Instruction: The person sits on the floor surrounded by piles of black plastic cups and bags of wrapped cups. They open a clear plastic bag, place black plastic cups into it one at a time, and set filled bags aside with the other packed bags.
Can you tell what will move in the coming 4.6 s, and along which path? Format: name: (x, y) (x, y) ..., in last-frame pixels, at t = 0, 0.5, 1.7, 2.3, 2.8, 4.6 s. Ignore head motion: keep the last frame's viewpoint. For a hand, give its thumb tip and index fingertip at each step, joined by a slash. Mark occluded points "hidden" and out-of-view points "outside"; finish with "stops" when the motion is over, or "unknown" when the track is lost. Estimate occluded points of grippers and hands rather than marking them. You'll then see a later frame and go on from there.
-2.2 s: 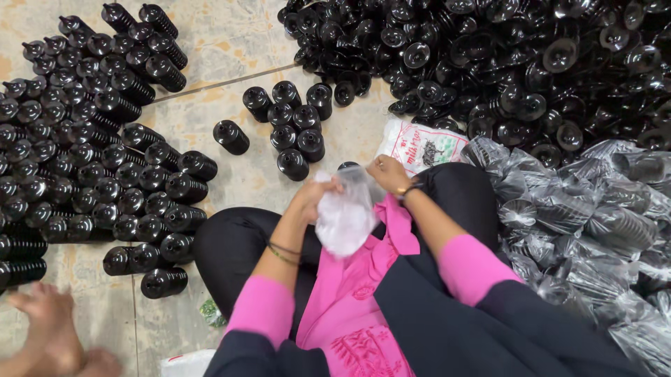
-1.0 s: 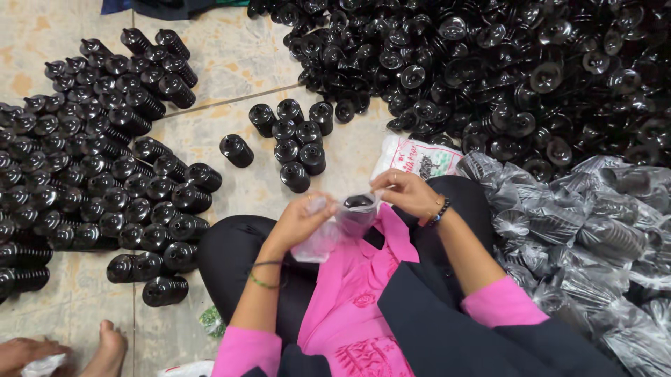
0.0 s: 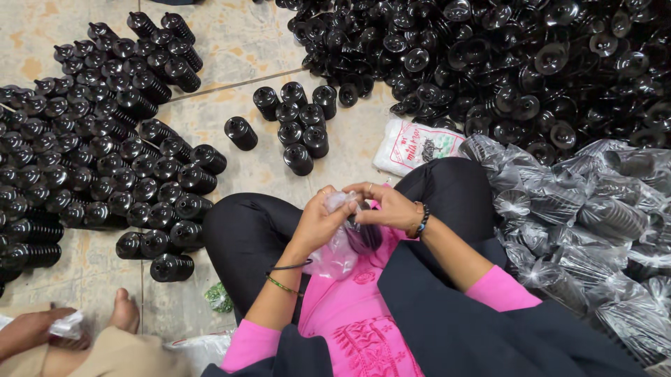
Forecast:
stack of black plastic cups: (363, 228) (350, 213) (348, 194) (356, 214) (359, 207) (553, 231)
bunch of clear plastic bags: (331, 249) (330, 252) (333, 231) (335, 251) (335, 249) (341, 237)
clear plastic bag: (360, 225) (349, 212) (349, 195) (355, 210) (357, 207) (548, 225)
left hand: (355, 204)/(343, 207) (344, 206)/(344, 204) (331, 192)/(325, 200) (354, 204)/(345, 207) (348, 209)/(344, 206) (318, 184)/(328, 190)
right hand: (357, 215)/(350, 197) (356, 209)/(357, 207) (368, 191)/(373, 192) (361, 204)/(358, 198) (359, 215)/(358, 210) (561, 198)/(563, 193)

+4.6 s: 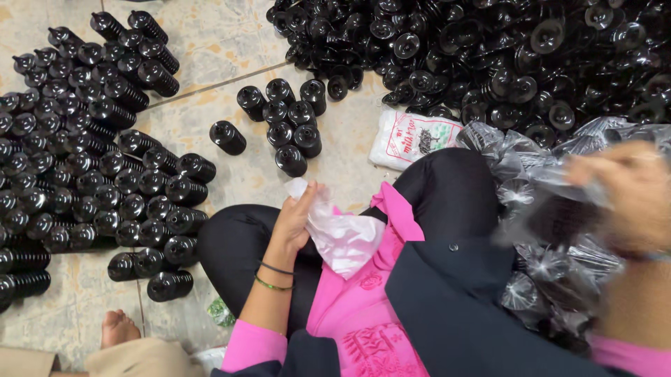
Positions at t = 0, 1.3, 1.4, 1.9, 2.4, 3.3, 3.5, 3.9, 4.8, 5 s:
stack of black plastic cups: (556, 215) (612, 206) stops
stack of black plastic cups: (307, 141) (307, 141) (307, 141) (307, 141) (307, 141) (358, 199) (351, 183) (353, 189) (360, 205) (359, 190)
bunch of clear plastic bags: (341, 236) (337, 235) (340, 231) (323, 286) (341, 222) (340, 226) (309, 235) (346, 246) (335, 242) (340, 247)
clear plastic bag: (550, 209) (612, 206) stops
clear plastic bag: hidden hidden hidden (358, 258) (351, 187) (354, 198) (350, 186) (353, 200) (355, 199) (356, 191)
left hand: (313, 184)/(324, 189) (332, 185)/(333, 191) (331, 185)/(335, 191) (329, 232)/(332, 241) (335, 180)/(337, 178) (336, 160)/(342, 164) (332, 194)/(323, 195) (347, 175)/(348, 182) (349, 197)/(340, 199) (343, 189)/(336, 189)
right hand: (563, 181)/(565, 176) (347, 183)/(345, 182) (349, 181)/(348, 183) (377, 210)/(374, 217) (354, 166)/(362, 172) (353, 159)/(350, 160) (386, 175)/(389, 176) (363, 193)/(358, 188) (356, 199)/(360, 196) (357, 200)/(362, 196)

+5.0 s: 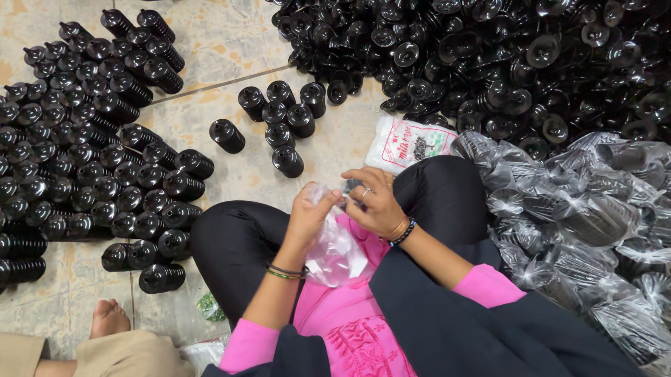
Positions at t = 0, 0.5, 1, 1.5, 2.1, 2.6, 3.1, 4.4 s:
stack of black plastic cups: (352, 193) (344, 190) (336, 187) (336, 196) (341, 195) (350, 215) (349, 195) (438, 195)
bunch of clear plastic bags: (332, 249) (329, 236) (345, 248) (344, 256) (321, 239) (324, 247) (329, 235) (332, 239)
clear plastic bag: (350, 194) (343, 200) (336, 188) (336, 196) (341, 195) (350, 213) (346, 195) (438, 195)
left hand: (337, 192)/(331, 192) (341, 202)/(338, 198) (337, 191)/(333, 188) (327, 195)/(328, 196) (315, 190)/(310, 193) (346, 197)/(337, 199) (340, 196)/(335, 197) (321, 173)/(331, 184)
right hand: (350, 203)/(355, 199) (351, 201)/(351, 197) (353, 191)/(353, 189) (345, 197)/(342, 189) (359, 184)/(363, 184) (352, 191)/(352, 184) (350, 205)/(352, 200) (477, 167)/(473, 168)

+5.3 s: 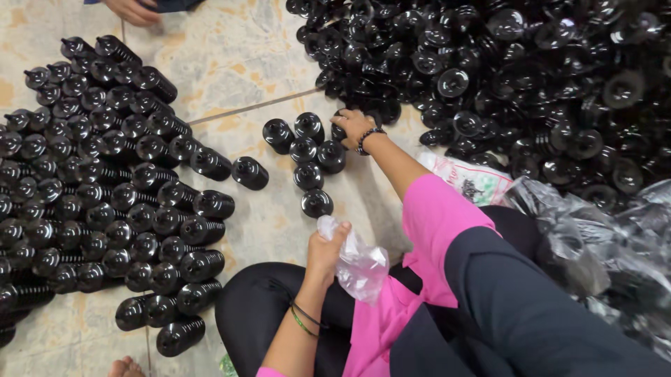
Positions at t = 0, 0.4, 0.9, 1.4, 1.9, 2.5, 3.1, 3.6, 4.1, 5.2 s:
stack of black plastic cups: (341, 129) (379, 216) (379, 217) (379, 217) (379, 217) (379, 217) (375, 212) (398, 235) (385, 249) (394, 259)
bunch of clear plastic bags: (356, 262) (361, 259) (370, 272) (383, 286) (358, 325) (368, 246) (370, 243) (358, 261) (366, 271) (376, 294)
clear plastic bag: hidden hidden hidden hidden (387, 288) (376, 218) (370, 212) (390, 226) (378, 234) (381, 240)
left hand: (346, 223)/(347, 230) (347, 217)/(345, 224) (364, 227)/(363, 228) (367, 236)/(369, 237) (354, 259)/(358, 267) (357, 208)/(356, 203) (353, 200)/(341, 194) (367, 199)/(370, 195) (362, 208)/(367, 211) (370, 226)/(367, 229)
right hand: (343, 143)/(327, 112) (372, 215)/(374, 185) (376, 230)/(377, 234) (385, 220)/(386, 226) (400, 235)/(400, 244) (383, 189)/(391, 189) (379, 215)/(378, 189) (400, 191)/(392, 185) (403, 227)/(400, 222) (384, 246)/(387, 241)

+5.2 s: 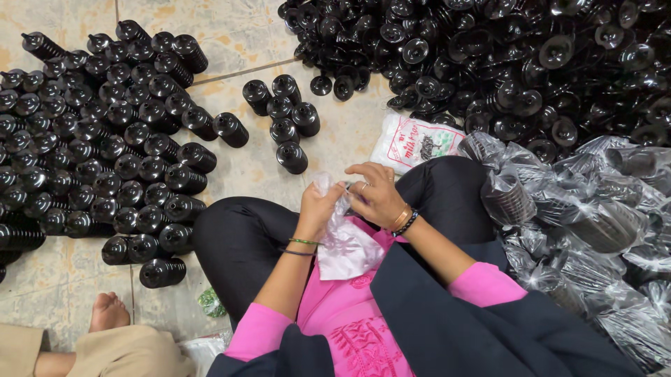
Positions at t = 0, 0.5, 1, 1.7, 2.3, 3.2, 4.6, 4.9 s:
stack of black plastic cups: (354, 197) (347, 191) (340, 186) (352, 189) (352, 198) hidden hidden hidden
bunch of clear plastic bags: (346, 246) (339, 225) (348, 243) (336, 228) (336, 235) (340, 228) (309, 213) (309, 212)
left hand: (341, 184)/(338, 187) (344, 195)/(340, 188) (338, 186)/(337, 184) (336, 178)/(335, 177) (346, 192)/(341, 191) (347, 195)/(345, 187) (279, 169)/(279, 168) (278, 171)/(283, 168)
right hand: (351, 198)/(354, 193) (354, 192)/(357, 189) (355, 187)/(356, 184) (360, 188)/(364, 183) (356, 189)/(355, 183) (357, 191)/(359, 188) (389, 169)/(395, 155) (286, 167)/(281, 155)

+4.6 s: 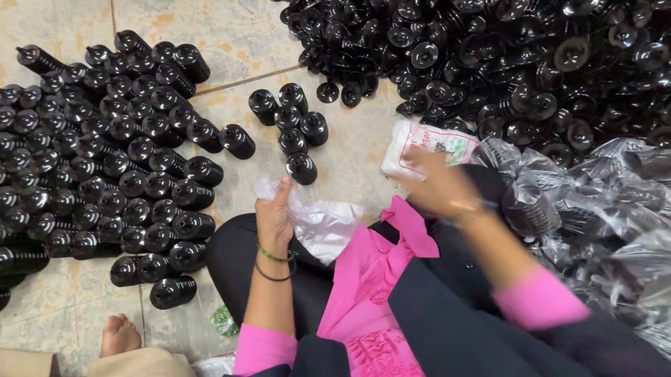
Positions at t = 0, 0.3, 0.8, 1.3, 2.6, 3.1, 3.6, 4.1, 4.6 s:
stack of black plastic cups: (301, 168) (300, 165) (354, 172) (354, 172) (349, 184) (347, 205) (348, 195) (351, 195) (354, 194)
bunch of clear plastic bags: (320, 223) (319, 222) (342, 220) (352, 240) (344, 222) (337, 219) (346, 221) (341, 242) (355, 234)
clear plastic bag: hidden hidden hidden hidden (349, 182) (348, 198) (351, 195) (349, 199) (353, 196)
left hand: (287, 179)/(287, 178) (286, 181)/(291, 177) (332, 182)/(333, 174) (343, 191)/(347, 197) (335, 183)/(330, 182) (343, 162)/(349, 168) (339, 170)/(340, 174) (354, 194)/(348, 191) (350, 187)/(343, 190)
right hand: (402, 177)/(407, 162) (293, 176)/(288, 163) (347, 182)/(344, 180) (366, 180)/(364, 188) (359, 172)/(364, 167) (363, 153)/(362, 156) (374, 196)/(376, 195) (355, 200)/(353, 187) (360, 194)/(363, 192)

